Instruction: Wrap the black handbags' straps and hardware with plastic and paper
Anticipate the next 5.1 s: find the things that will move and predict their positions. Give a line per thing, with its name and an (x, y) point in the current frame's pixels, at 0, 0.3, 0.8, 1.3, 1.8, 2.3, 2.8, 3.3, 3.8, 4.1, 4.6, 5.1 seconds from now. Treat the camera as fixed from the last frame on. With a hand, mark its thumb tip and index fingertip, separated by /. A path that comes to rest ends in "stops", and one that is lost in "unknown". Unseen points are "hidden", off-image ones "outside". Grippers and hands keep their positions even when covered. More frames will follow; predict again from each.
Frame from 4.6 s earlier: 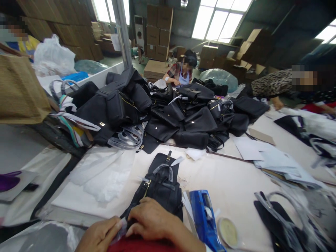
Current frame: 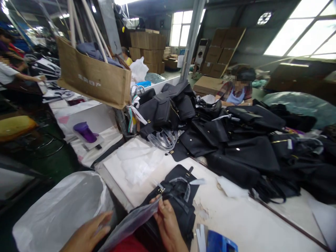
black backpack with gold buckles: (171, 204) (176, 205) (172, 204) (175, 200) (178, 203) (180, 204) (180, 204) (183, 202) (187, 197) (183, 199) stops
clear plastic strap sleeve: (131, 223) (155, 207) (149, 195) (153, 193) (161, 191) (165, 192) (167, 189) (172, 189) (178, 185) (176, 184) (177, 182) (179, 184)
left hand: (111, 226)/(116, 214) (156, 210)/(160, 203) (145, 195)/(147, 198) (157, 198)/(159, 197) (161, 187)/(157, 196) (168, 189)/(166, 195) (169, 186)/(164, 191) (176, 185)/(171, 189) (179, 183)/(172, 187) (179, 181)/(174, 185) (178, 179)/(174, 184) unknown
right hand: (163, 202)/(158, 201) (165, 200)/(161, 195) (167, 198)/(168, 182) (168, 194)/(164, 192) (172, 195)/(169, 190) (172, 197)/(171, 197) (175, 194)/(174, 194) (179, 191)/(177, 188) (183, 188)/(180, 183) (180, 185)/(179, 185) (185, 184)/(182, 177) (183, 186)/(182, 183)

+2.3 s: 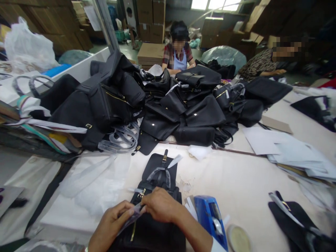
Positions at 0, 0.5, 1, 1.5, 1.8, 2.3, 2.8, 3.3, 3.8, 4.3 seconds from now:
black backpack with gold buckles: (156, 213) (157, 210) (160, 205) (164, 193) (160, 198) (162, 196) (163, 196) (162, 200) (159, 199) (156, 197)
clear plastic strap sleeve: (134, 215) (137, 206) (144, 199) (151, 187) (148, 187) (149, 184) (152, 183) (155, 183) (157, 180) (149, 189)
left hand: (135, 210)/(136, 216) (137, 203)/(134, 212) (146, 192)/(142, 201) (150, 185)/(145, 194) (150, 182)/(146, 189) (149, 180)/(147, 188) unknown
right hand: (146, 211)/(145, 211) (148, 203)/(148, 203) (153, 195)/(150, 193) (156, 186)/(152, 183) (153, 185)/(152, 184) (158, 179)/(153, 174) (157, 181)/(155, 180) (160, 179)/(160, 181) (160, 182)/(159, 179) (166, 180)/(165, 181)

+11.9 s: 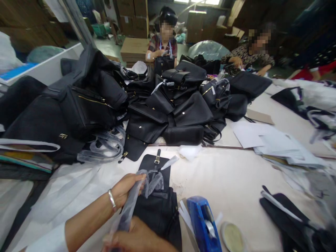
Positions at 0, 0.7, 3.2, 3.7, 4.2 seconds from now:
black backpack with gold buckles: (153, 210) (143, 197) (162, 209) (162, 209) hidden
clear plastic strap sleeve: (128, 209) (153, 148) (146, 148) stops
left hand: (148, 174)/(144, 181) (141, 183)/(145, 181) unknown

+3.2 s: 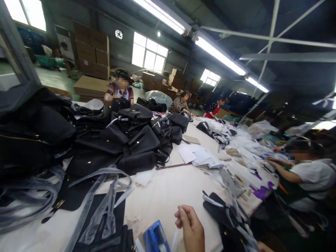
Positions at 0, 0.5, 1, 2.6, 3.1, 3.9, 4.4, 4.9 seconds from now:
black backpack with gold buckles: (102, 237) (102, 237) hidden outside outside outside outside outside
small white wrapping paper sheet: hidden (147, 176) (147, 176) hidden outside outside outside outside
right hand: (180, 210)/(177, 213) (146, 174)/(149, 180) (152, 179)/(153, 179) unknown

